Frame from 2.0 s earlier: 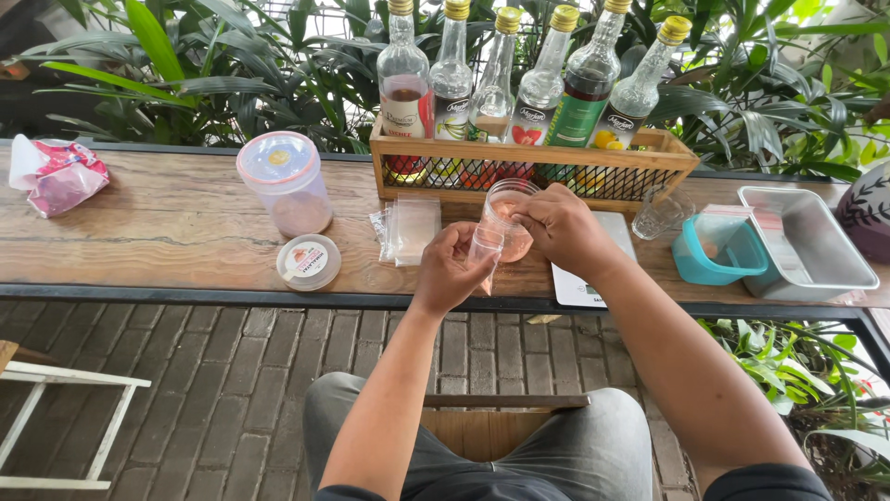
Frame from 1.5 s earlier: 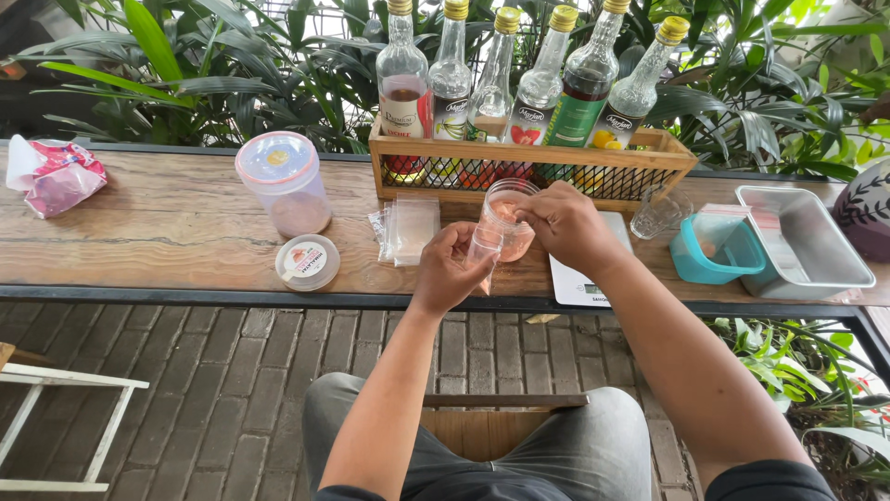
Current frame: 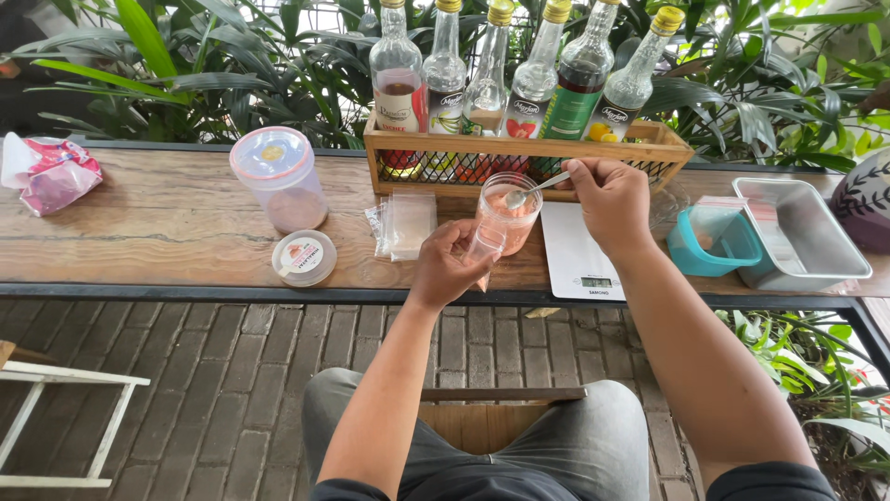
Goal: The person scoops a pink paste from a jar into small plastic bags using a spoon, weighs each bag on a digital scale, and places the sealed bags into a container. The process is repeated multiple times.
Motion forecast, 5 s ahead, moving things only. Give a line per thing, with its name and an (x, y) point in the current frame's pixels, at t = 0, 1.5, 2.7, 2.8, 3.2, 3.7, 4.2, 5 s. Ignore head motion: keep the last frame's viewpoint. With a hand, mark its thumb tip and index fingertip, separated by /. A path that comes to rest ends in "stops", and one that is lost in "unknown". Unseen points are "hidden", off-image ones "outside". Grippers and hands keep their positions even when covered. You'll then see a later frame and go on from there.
small metal spoon: (540, 186) (519, 195) stops
small clear zip bag: (484, 252) (480, 249) (491, 263) (492, 263) (493, 262) (500, 265) (612, 234) (616, 243)
left hand: (497, 256)/(481, 229) (495, 253)/(477, 226) (498, 251)/(496, 252) (498, 251)/(496, 251) (495, 246)/(495, 248) (494, 246)/(495, 248) (491, 256)/(493, 237) (493, 259)/(495, 246)
right hand: (574, 166)/(564, 167) (532, 176)/(527, 178) (494, 256)/(495, 248) (493, 256)/(496, 251) (496, 256)/(499, 254) (505, 258)/(507, 255) (620, 214)/(629, 210) (675, 255)/(670, 232)

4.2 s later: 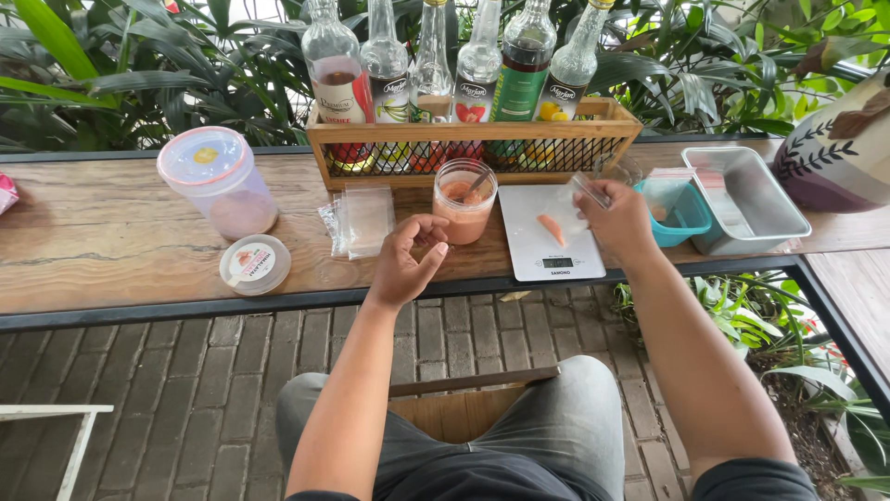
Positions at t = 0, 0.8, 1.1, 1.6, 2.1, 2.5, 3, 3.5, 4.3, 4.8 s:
small clear zip bag: (569, 214) (573, 223) (573, 223) (573, 223) (573, 223) (588, 232) (526, 347) (515, 363) (530, 368) (704, 200)
left hand: (448, 246)/(448, 227) (451, 250)/(452, 236) (452, 253)/(451, 239) (452, 253)/(450, 238) (453, 250)/(451, 236) (448, 256)/(450, 246) (516, 323)/(516, 321) (516, 346)/(513, 347) (519, 356)/(515, 361) (451, 360)/(455, 346)
right hand: (575, 194)/(583, 189) (630, 230)/(624, 208) (636, 231)/(628, 212) (629, 226)/(614, 215) (620, 228)/(601, 238) (609, 242)/(618, 235) (548, 323)/(550, 319) (523, 345)/(526, 345) (558, 356)/(558, 362) (747, 190)/(746, 192)

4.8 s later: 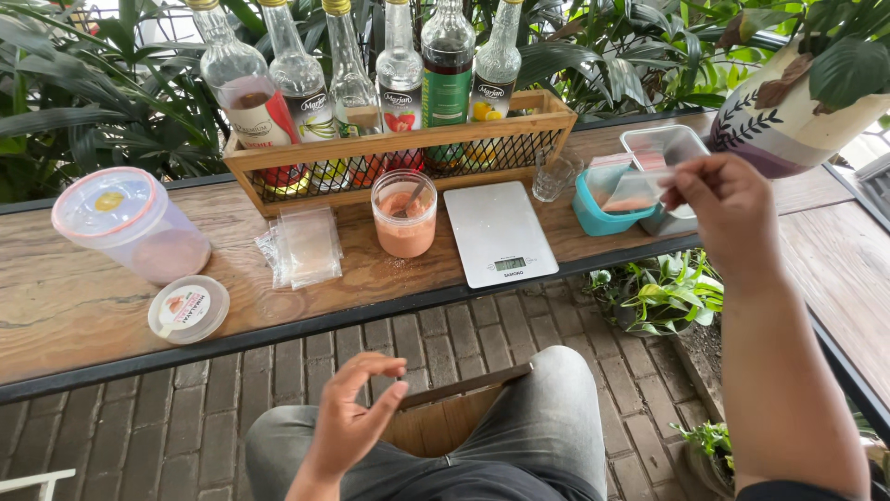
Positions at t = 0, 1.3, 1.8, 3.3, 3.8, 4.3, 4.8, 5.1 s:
small clear zip bag: (636, 191) (607, 185) stops
small clear zip bag: hidden hidden hidden (403, 289) (390, 278) (395, 282) (395, 281) (382, 274)
left hand: (403, 386)/(408, 370) (310, 428)/(310, 423) (320, 234)/(300, 230) (410, 270)/(399, 259) (381, 250)/(390, 248) (395, 265)/(394, 245) (389, 259)/(393, 245) (421, 300)/(395, 238)
right hand: (677, 176)/(676, 178) (544, 264)/(539, 268) (459, 269)/(454, 274) (406, 258)/(405, 256) (400, 239)/(413, 254) (410, 265)/(407, 261) (412, 260)/(408, 271) (397, 273)/(403, 264)

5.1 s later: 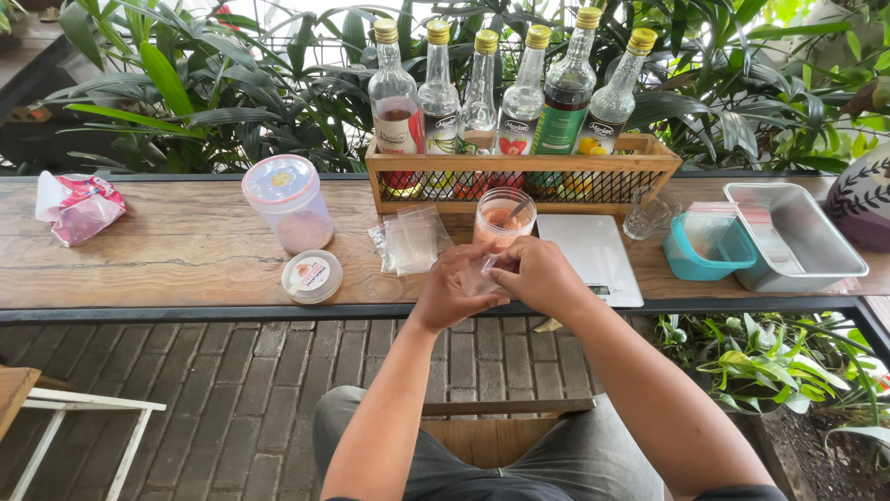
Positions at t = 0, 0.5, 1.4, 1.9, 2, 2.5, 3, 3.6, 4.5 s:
small metal spoon: (517, 210) (517, 210) (511, 209) (527, 206) (525, 212) (522, 217) (531, 196) (493, 243) (518, 220)
small clear zip bag: (480, 276) (476, 266) (466, 255) (473, 262) (476, 262) (478, 263) (478, 262) (475, 261) (472, 257)
left hand: (511, 304)/(498, 244) (503, 274)/(491, 254) (479, 253)/(471, 245) (495, 267)/(479, 248) (497, 270)/(481, 249) (500, 272)/(483, 246) (499, 270)/(482, 247) (498, 265)/(479, 242) (492, 258)/(476, 241)
right hand: (492, 277)/(498, 270) (504, 255)/(501, 266) (510, 202)/(513, 199) (536, 185)/(536, 194) (529, 195)/(532, 202) (527, 193)/(532, 210) (552, 175)/(544, 199) (486, 241)/(484, 240) (521, 201)/(523, 214)

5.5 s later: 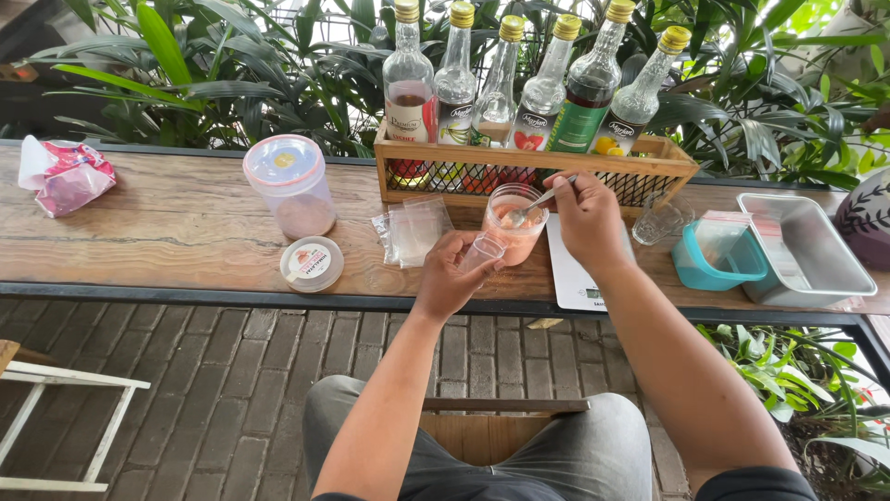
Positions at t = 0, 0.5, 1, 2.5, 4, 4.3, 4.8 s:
small metal spoon: (541, 199) (503, 232) (533, 215) (500, 234) (551, 196) (547, 195) (506, 235)
right hand: (562, 182)/(545, 187) (511, 225)/(497, 227) (537, 196)/(537, 210) (507, 227)/(499, 226) (581, 175)/(562, 182) (575, 175)/(556, 182) (507, 232)/(496, 230)

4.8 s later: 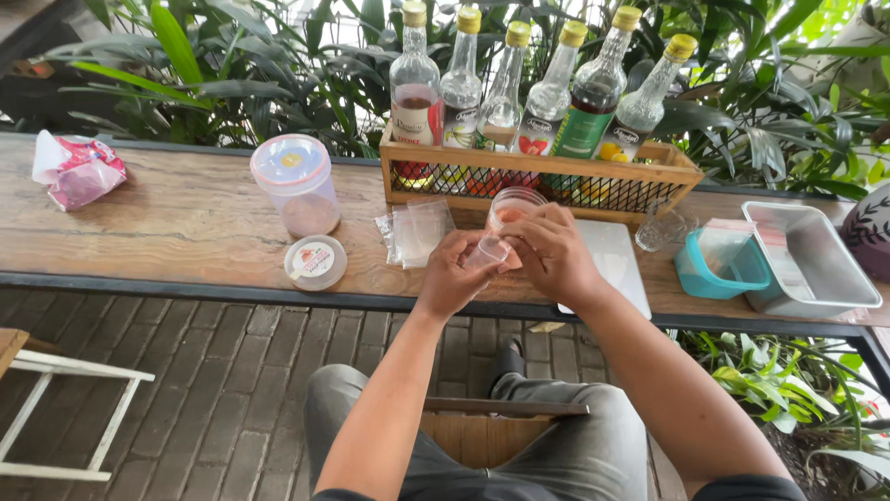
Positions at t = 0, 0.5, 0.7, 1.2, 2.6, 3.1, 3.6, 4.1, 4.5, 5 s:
small metal spoon: (506, 237) (516, 237) (517, 240) (525, 235) (536, 215) (532, 217) (546, 206) (500, 235) (529, 218) (535, 221)
right hand: (507, 234)/(496, 232) (535, 225)/(523, 223) (534, 227)/(523, 224) (547, 221)/(535, 219) (545, 196)/(535, 199) (541, 198)/(529, 203) (576, 188)/(558, 193) (509, 226)/(501, 224) (553, 203)/(541, 201) (551, 198)/(541, 203)

